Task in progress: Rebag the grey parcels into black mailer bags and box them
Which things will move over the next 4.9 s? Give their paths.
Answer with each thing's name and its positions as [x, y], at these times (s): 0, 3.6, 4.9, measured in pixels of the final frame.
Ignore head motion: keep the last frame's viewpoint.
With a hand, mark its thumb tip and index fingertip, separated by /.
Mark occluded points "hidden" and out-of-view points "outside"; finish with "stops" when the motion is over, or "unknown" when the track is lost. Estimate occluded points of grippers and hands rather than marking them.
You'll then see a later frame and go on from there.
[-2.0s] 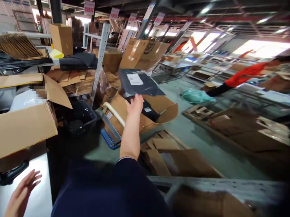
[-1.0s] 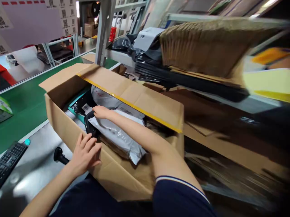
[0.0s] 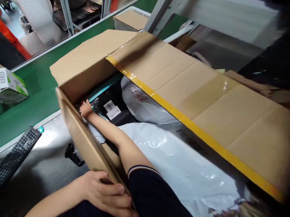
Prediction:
large open cardboard box: [140, 124] [219, 161] [163, 144]
crumpled grey parcel with red writing: [143, 104] [172, 97] [90, 76]
small torn grey parcel with dark contents: [91, 124] [78, 93] [78, 93]
left hand: [123, 206]/[133, 213] [158, 109]/[154, 90] [56, 62]/[55, 69]
right hand: [81, 111]/[82, 108] outside unknown

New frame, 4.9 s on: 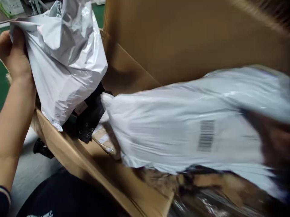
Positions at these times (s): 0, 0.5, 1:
large open cardboard box: [127, 115] [127, 115] [116, 110]
crumpled grey parcel with red writing: [66, 60] [80, 71] [103, 87]

